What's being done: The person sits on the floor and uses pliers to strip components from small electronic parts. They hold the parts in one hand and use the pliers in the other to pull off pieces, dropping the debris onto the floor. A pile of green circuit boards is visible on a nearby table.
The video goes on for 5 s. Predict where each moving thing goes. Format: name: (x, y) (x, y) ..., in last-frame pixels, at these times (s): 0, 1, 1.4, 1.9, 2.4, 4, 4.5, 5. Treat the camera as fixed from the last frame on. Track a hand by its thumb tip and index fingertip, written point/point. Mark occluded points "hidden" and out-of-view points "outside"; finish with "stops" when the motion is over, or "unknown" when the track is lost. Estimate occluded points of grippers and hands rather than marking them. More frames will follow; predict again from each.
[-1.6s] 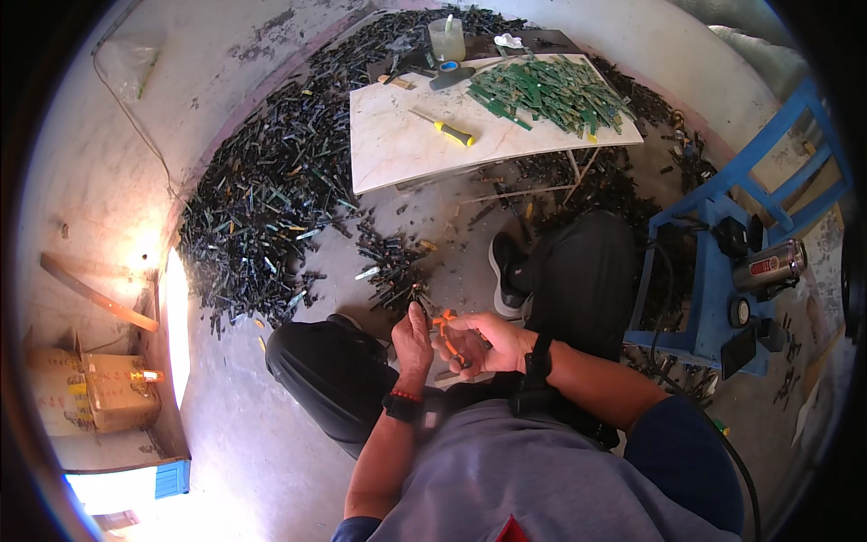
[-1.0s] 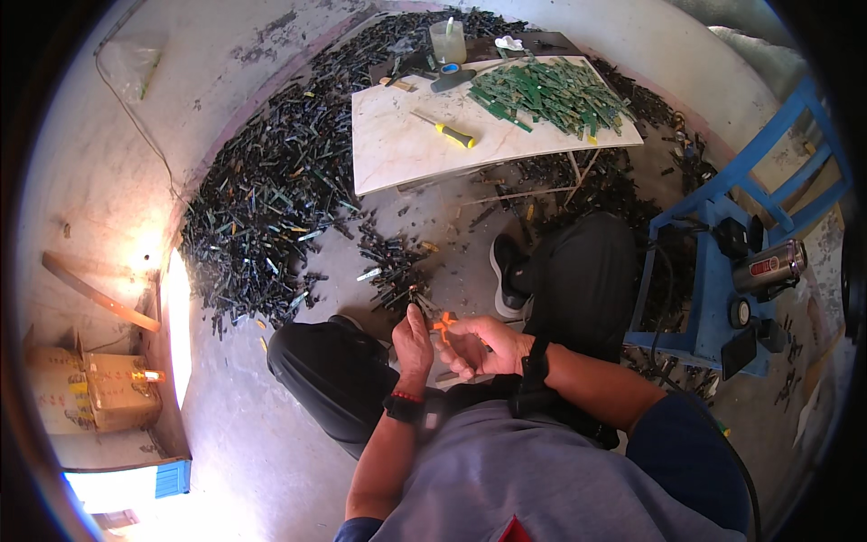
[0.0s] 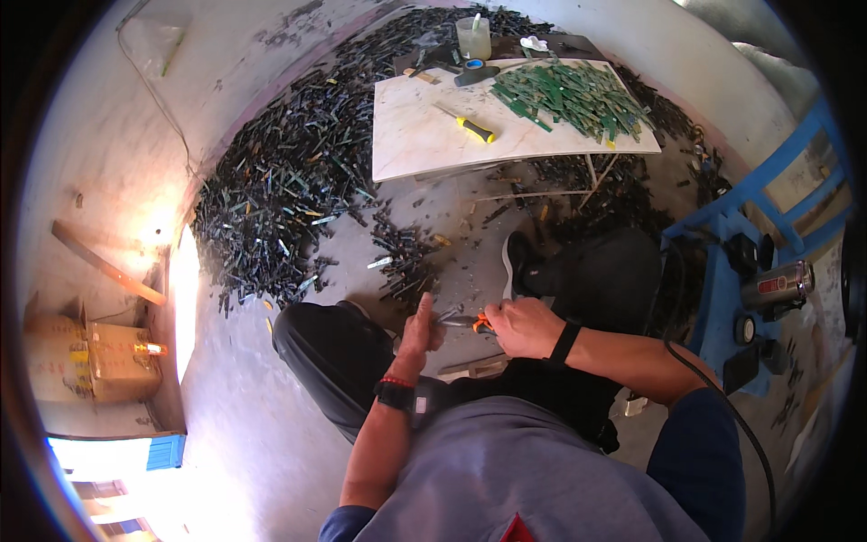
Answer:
orange-and-black needle-nose pliers: (482, 322) (452, 350) (464, 337) (451, 278) (448, 285) (476, 287) (486, 271) (488, 270)
narrow black electronic strip: hidden (404, 309) (381, 307) (429, 313) (455, 320) (442, 315) (452, 302) (467, 305)
left hand: (422, 295)/(438, 325) (401, 287)/(414, 319) (384, 290)/(398, 317) (425, 294)/(440, 320) (460, 306)/(474, 323) (410, 294)/(435, 320) (433, 295)/(447, 320) (454, 305)/(463, 330)
right hand: (501, 328)/(503, 319) (462, 361)/(460, 371) (475, 354)/(465, 356) (449, 303)/(452, 287) (450, 308)/(448, 294) (468, 314)/(477, 312) (480, 297)/(480, 288) (500, 293)/(495, 281)

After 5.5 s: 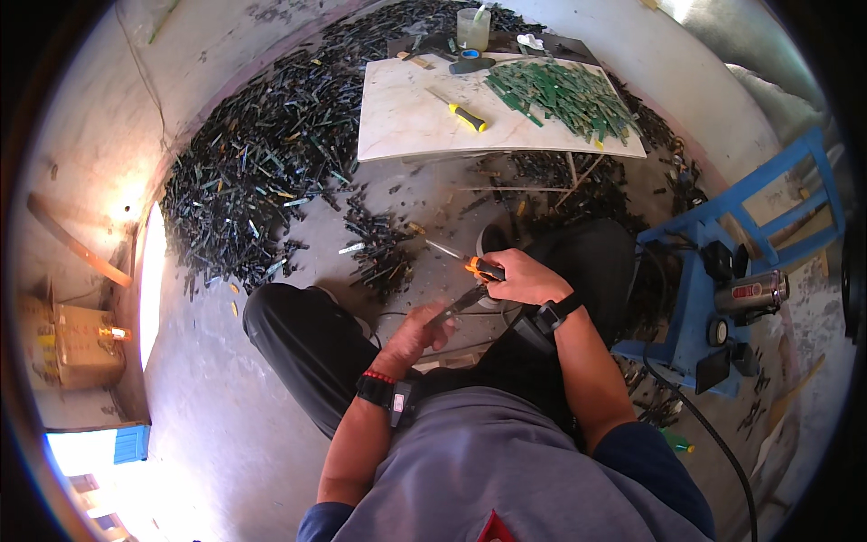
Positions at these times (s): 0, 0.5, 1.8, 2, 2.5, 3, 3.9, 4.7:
orange-and-black needle-nose pliers: (473, 264) (464, 262) (455, 308) (455, 301) (450, 304) stops
narrow black electronic strip: (458, 306) (452, 302) (427, 280) stops
left hand: (439, 298)/(449, 323) (444, 299)/(454, 326) (426, 285)/(435, 304) (424, 284)/(434, 303) (425, 285)/(433, 303) (427, 287)/(428, 303) stops
right hand: (491, 287)/(481, 271) (474, 284)/(474, 275) (461, 316)/(448, 332) (462, 311)/(448, 326) (457, 312)/(443, 327) stops

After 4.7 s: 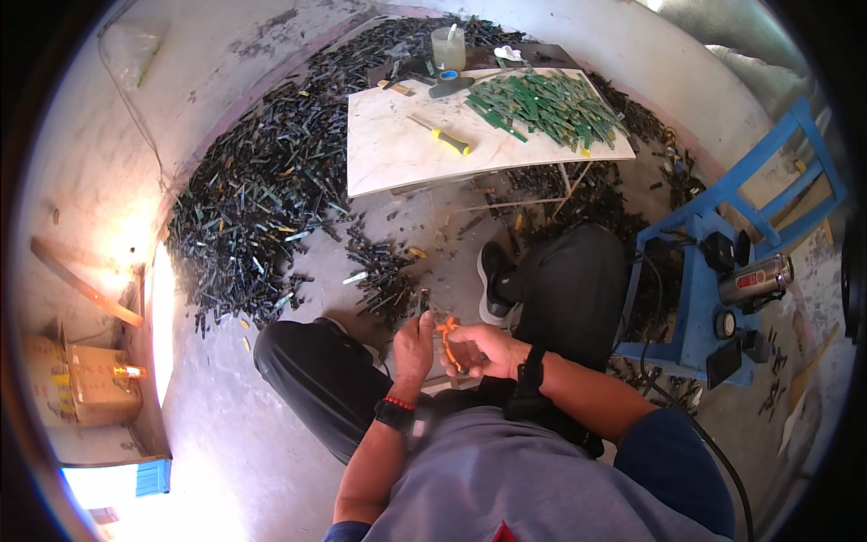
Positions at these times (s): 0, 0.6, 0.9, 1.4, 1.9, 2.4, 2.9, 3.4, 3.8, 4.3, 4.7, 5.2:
right hand: (453, 335)/(444, 351) (451, 337)/(445, 352) (450, 339)/(448, 354) (454, 351)/(459, 364) (453, 349)/(448, 368) (452, 341)/(441, 357) (453, 354)/(458, 367) (456, 349)/(466, 363) (460, 352)/(469, 360) (469, 343)/(484, 351) (473, 341)/(483, 351) (481, 340)/(489, 349)

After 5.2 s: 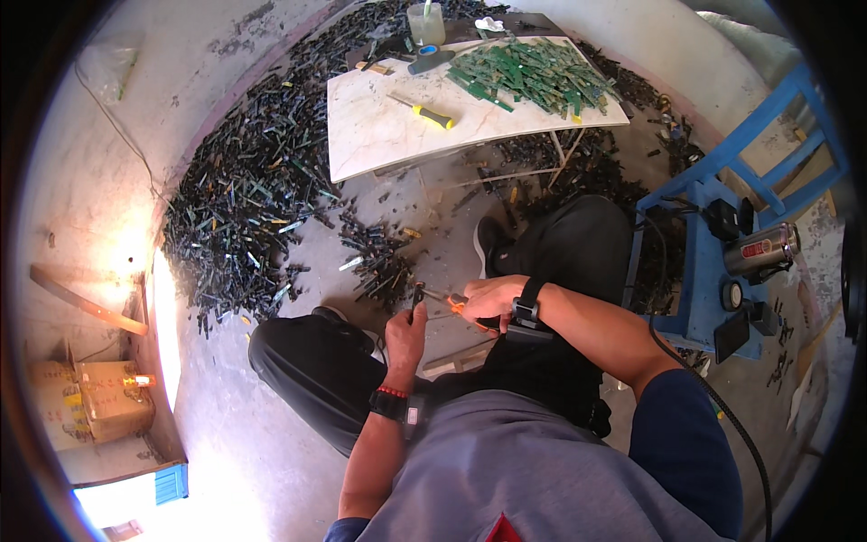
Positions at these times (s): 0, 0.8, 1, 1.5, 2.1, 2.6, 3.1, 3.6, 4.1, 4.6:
orange-and-black needle-nose pliers: (455, 304) (449, 307) (445, 305) (446, 306) (448, 304) (447, 320) (448, 319) (443, 327) (441, 328) (447, 325)
narrow black electronic strip: (417, 298) (414, 300) (410, 297) (408, 292) (411, 306) (410, 317) (421, 309) (416, 297) (413, 293) (405, 300)
left hand: (422, 306)/(417, 323) (424, 303)/(415, 319) (420, 302)/(413, 319) (409, 297)/(424, 317) (388, 297)/(415, 321) stops
right hand: (478, 320)/(487, 329) (452, 319)/(458, 331) (451, 320)/(458, 330) (451, 321)/(459, 329) (464, 320)/(468, 306) (463, 322)/(467, 313) (465, 317)/(467, 310) (457, 345)/(458, 341) (452, 346)/(456, 347) (463, 335)/(465, 322)

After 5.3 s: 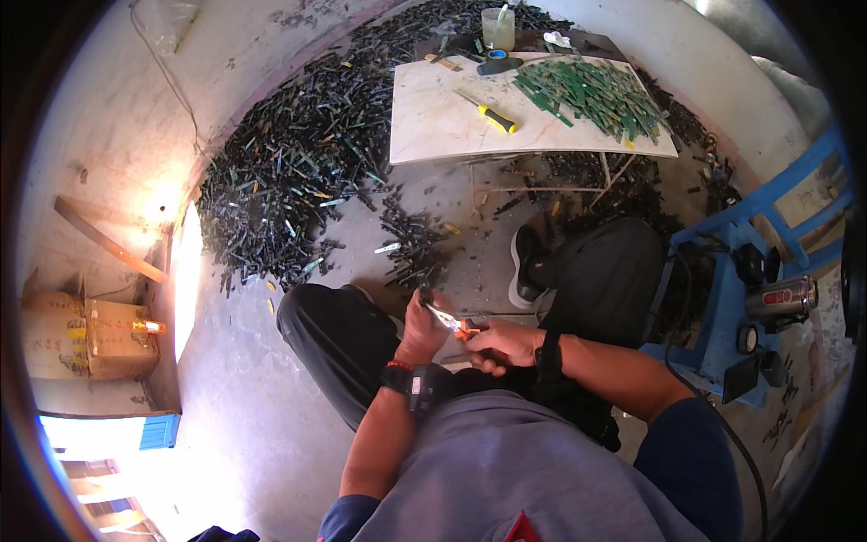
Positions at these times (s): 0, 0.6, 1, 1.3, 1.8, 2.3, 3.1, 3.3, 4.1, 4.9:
orange-and-black needle-nose pliers: (465, 331) (496, 305) (492, 310) (498, 309) (495, 310) (498, 304) (495, 300) (493, 300) (484, 304) (487, 310)
narrow black electronic strip: (427, 297) (454, 298) (457, 301) (453, 302) (438, 291) (442, 293) (451, 298) (453, 300) (447, 289) (439, 293)
left hand: (423, 282)/(433, 305) (437, 285)/(448, 313) (460, 300)/(460, 323) (453, 303)/(455, 311) (427, 283)/(442, 310) (432, 287)/(448, 312) (441, 288)/(455, 316) (442, 288)/(455, 316) (445, 290)/(452, 315) (430, 286)/(445, 308)
right hand: (470, 348)/(471, 353) (509, 319)/(515, 307) (509, 316)/(512, 311) (508, 326)/(511, 327) (505, 333)/(505, 330) (513, 321)/(519, 310) (516, 314)/(516, 300) (513, 314)/(514, 300) (498, 317)/(499, 306) (495, 330)/(495, 341)

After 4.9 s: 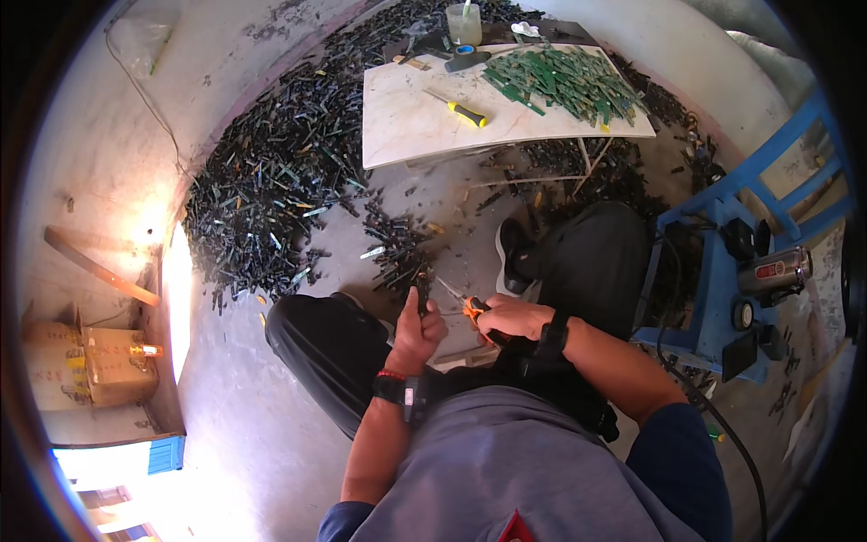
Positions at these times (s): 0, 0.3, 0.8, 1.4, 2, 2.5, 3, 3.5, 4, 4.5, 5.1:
orange-and-black needle-nose pliers: (471, 308) (463, 315) (452, 314) (443, 310) (446, 312) (467, 309) (470, 310) (471, 305) (471, 310) stops
left hand: (413, 288)/(430, 308) (413, 287)/(430, 308) (415, 285)/(430, 306) (415, 288)/(438, 310) (414, 286)/(425, 313) (409, 287)/(427, 309) (420, 288)/(437, 313) (433, 289)/(440, 319) (429, 288)/(436, 317) (421, 288)/(434, 318) (421, 289)/(435, 319)
right hand: (481, 326)/(482, 337) (475, 333)/(468, 351) (458, 331)/(435, 339) (450, 323)/(437, 338) (451, 329)/(440, 341) (476, 332)/(471, 338) (486, 329)/(493, 328) (488, 322)/(501, 323) (483, 330)/(499, 330) (482, 331)/(495, 335) (480, 336)/(491, 338)

